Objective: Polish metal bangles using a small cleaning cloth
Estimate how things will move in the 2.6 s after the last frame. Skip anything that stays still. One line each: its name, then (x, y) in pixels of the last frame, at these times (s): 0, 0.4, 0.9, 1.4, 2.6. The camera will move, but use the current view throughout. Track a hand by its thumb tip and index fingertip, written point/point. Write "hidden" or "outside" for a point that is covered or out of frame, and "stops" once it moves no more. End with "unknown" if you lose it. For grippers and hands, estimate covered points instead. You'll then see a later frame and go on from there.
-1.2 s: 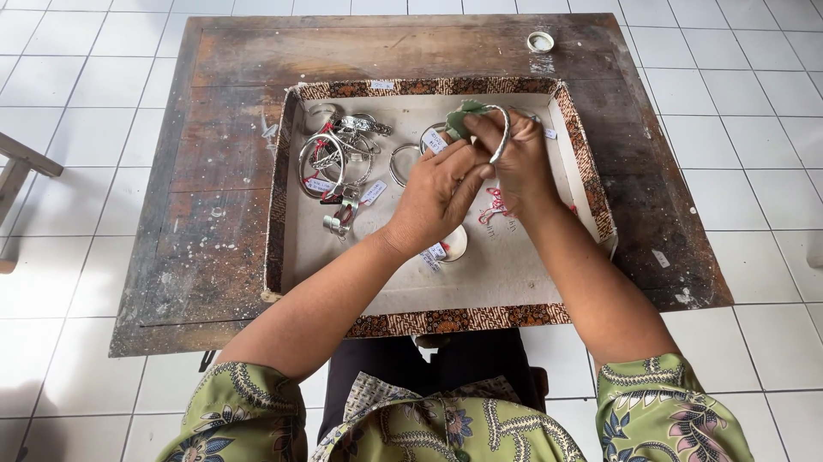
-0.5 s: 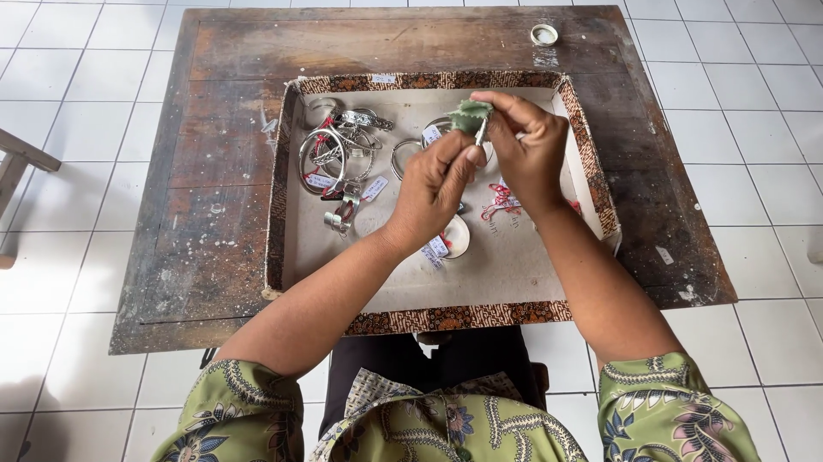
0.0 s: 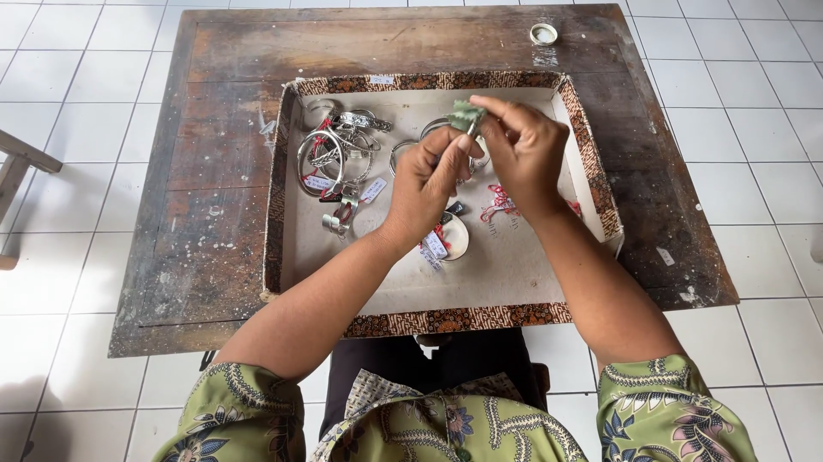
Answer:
silver metal bangle: (469, 135) (473, 135) (478, 132) (473, 136) (492, 122)
small green cleaning cloth: (465, 115) (468, 114) (487, 100) (469, 112) (469, 107)
left hand: (467, 138)/(479, 155) (470, 141)/(479, 158) (454, 134)/(457, 119) (470, 141)/(484, 153) (475, 163)/(471, 167)
right hand: (479, 114)/(473, 103) (484, 104)/(473, 98) (505, 96)/(497, 84) (488, 110)/(475, 96) (470, 114)/(468, 100)

